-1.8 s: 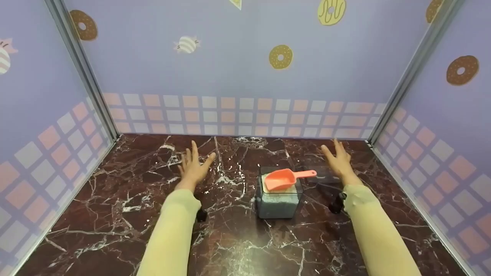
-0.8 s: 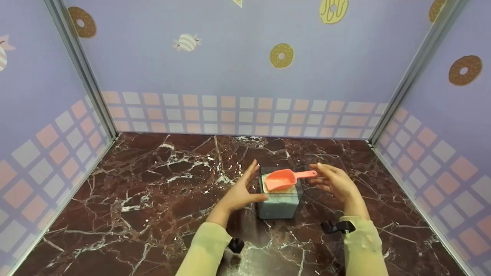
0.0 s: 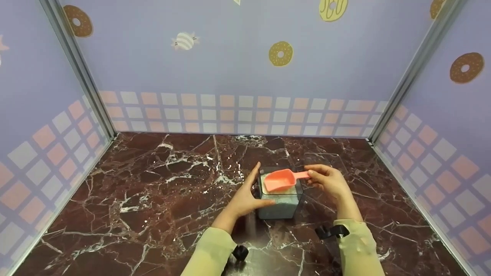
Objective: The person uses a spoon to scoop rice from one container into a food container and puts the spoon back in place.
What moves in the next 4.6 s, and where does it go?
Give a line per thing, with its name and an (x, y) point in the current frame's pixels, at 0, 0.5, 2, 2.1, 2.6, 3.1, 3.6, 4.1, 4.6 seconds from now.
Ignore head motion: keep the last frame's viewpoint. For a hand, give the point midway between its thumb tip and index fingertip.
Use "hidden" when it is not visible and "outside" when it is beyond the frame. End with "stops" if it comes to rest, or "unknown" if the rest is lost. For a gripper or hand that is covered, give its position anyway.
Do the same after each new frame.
orange plastic scoop: (286, 179) (288, 177) (296, 177) (295, 178) (290, 180) (286, 182) (285, 181) (286, 180) (288, 178)

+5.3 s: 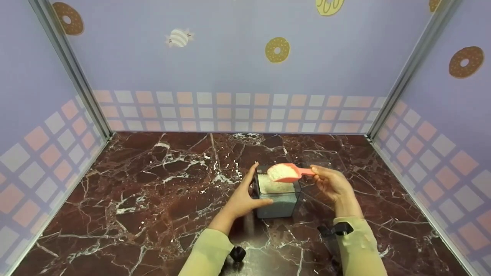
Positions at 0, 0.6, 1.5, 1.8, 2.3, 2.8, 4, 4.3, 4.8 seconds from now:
orange plastic scoop: (292, 172) (315, 164) (332, 162) (335, 161) (339, 155) (337, 155) (312, 151) (301, 161) (291, 173)
right hand: (309, 165) (333, 161) (350, 157) (349, 153) (348, 142) (344, 143) (333, 142) (317, 146) (296, 155)

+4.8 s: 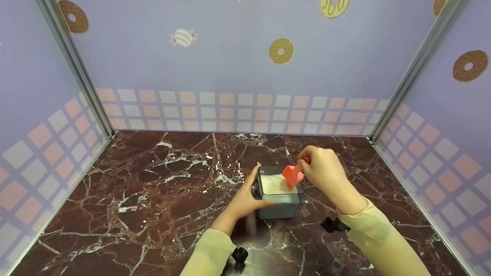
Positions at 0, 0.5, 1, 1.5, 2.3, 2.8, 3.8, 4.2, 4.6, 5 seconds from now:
orange plastic scoop: (294, 174) (293, 179) (291, 182) (290, 182) (289, 181) (291, 180) (298, 174) (317, 159) (334, 156) (339, 163)
right hand: (299, 156) (301, 163) (301, 169) (302, 169) (304, 170) (308, 172) (314, 170) (334, 159) (352, 155) (354, 156)

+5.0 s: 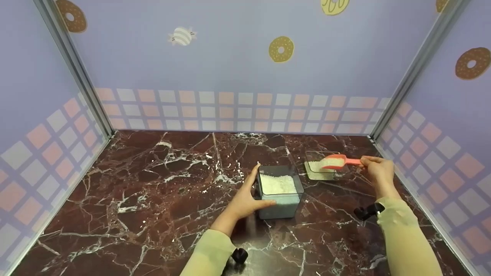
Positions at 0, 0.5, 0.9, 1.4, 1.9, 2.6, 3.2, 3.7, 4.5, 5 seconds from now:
orange plastic scoop: (340, 162) (346, 160) (343, 158) (339, 158) (321, 152) (296, 174) (290, 178) (287, 182) (284, 182) (283, 182)
right hand: (355, 155) (354, 149) (357, 149) (357, 161) (340, 150) (303, 161) (296, 165) (294, 171) (297, 171) (298, 171)

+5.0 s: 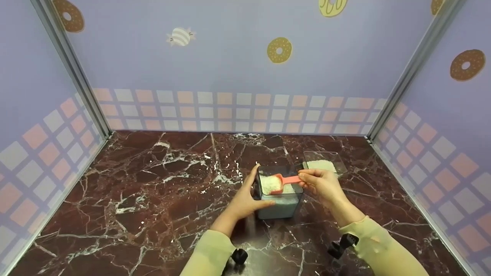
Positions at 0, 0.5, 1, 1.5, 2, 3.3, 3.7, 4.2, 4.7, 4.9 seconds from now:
orange plastic scoop: (282, 182) (283, 181) (285, 180) (285, 179) (287, 179) (333, 156) (334, 162) (346, 158) (345, 154) (343, 149)
right hand: (297, 171) (298, 170) (303, 171) (306, 174) (306, 175) (353, 156) (349, 155) (359, 150) stops

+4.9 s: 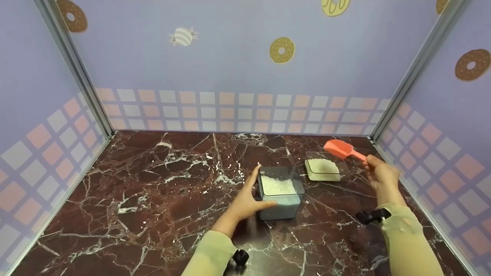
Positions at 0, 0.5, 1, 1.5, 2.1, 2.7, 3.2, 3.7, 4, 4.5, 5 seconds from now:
orange plastic scoop: (345, 150) (312, 154) (296, 176) (291, 184) (285, 184) (282, 182) (284, 182) (287, 181) (289, 180) (295, 174) (318, 164)
right hand: (364, 152) (334, 146) (304, 162) (298, 170) (294, 169) (296, 170) (300, 170) (306, 170) (306, 170) (315, 166) (338, 160)

